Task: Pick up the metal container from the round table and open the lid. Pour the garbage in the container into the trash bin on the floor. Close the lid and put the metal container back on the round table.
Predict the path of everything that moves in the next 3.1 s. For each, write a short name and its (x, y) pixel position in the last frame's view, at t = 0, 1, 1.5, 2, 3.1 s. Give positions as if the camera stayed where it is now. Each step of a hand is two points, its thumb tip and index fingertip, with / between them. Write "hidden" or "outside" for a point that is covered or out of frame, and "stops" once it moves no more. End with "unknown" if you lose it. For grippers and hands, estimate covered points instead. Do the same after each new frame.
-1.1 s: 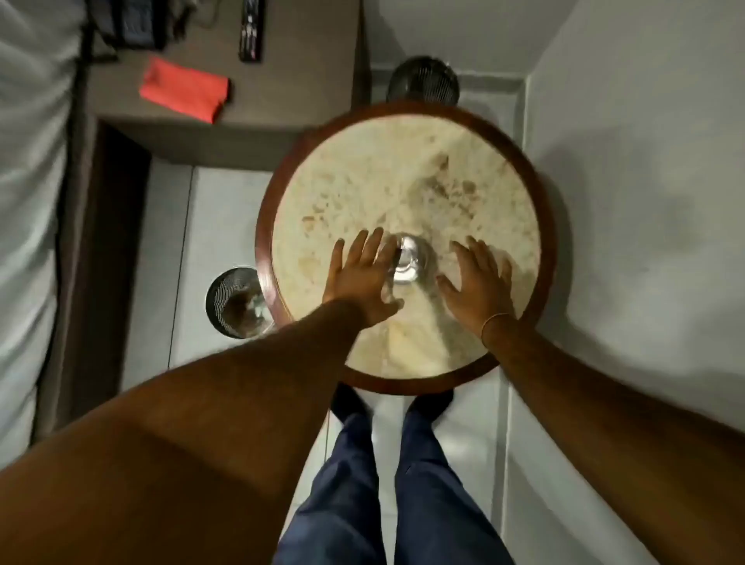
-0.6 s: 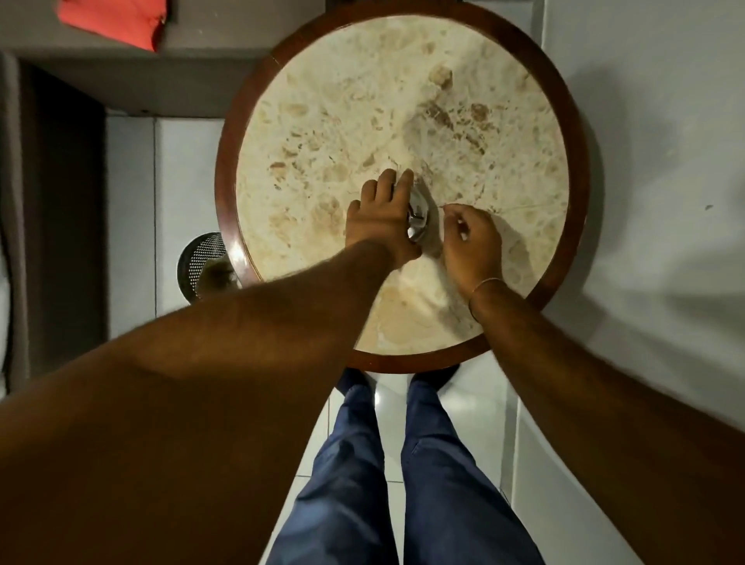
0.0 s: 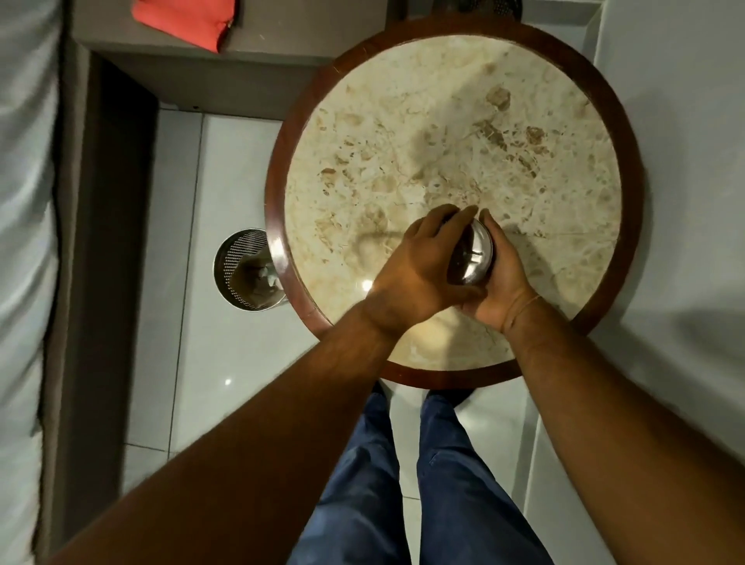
small round steel container: (477, 254) (209, 284) (213, 277) (220, 284) (316, 274)
round shiny steel lid: (467, 250) (245, 388) (249, 398) (252, 386) (281, 279)
left hand: (478, 294)/(465, 210) (264, 382)/(229, 374) (265, 390)/(233, 385) (270, 379)/(238, 372) (319, 301)/(271, 233)
right hand: (483, 212)/(439, 224) (188, 295)/(208, 261) (191, 288)/(207, 250) (203, 294)/(206, 255) (306, 238)/(285, 258)

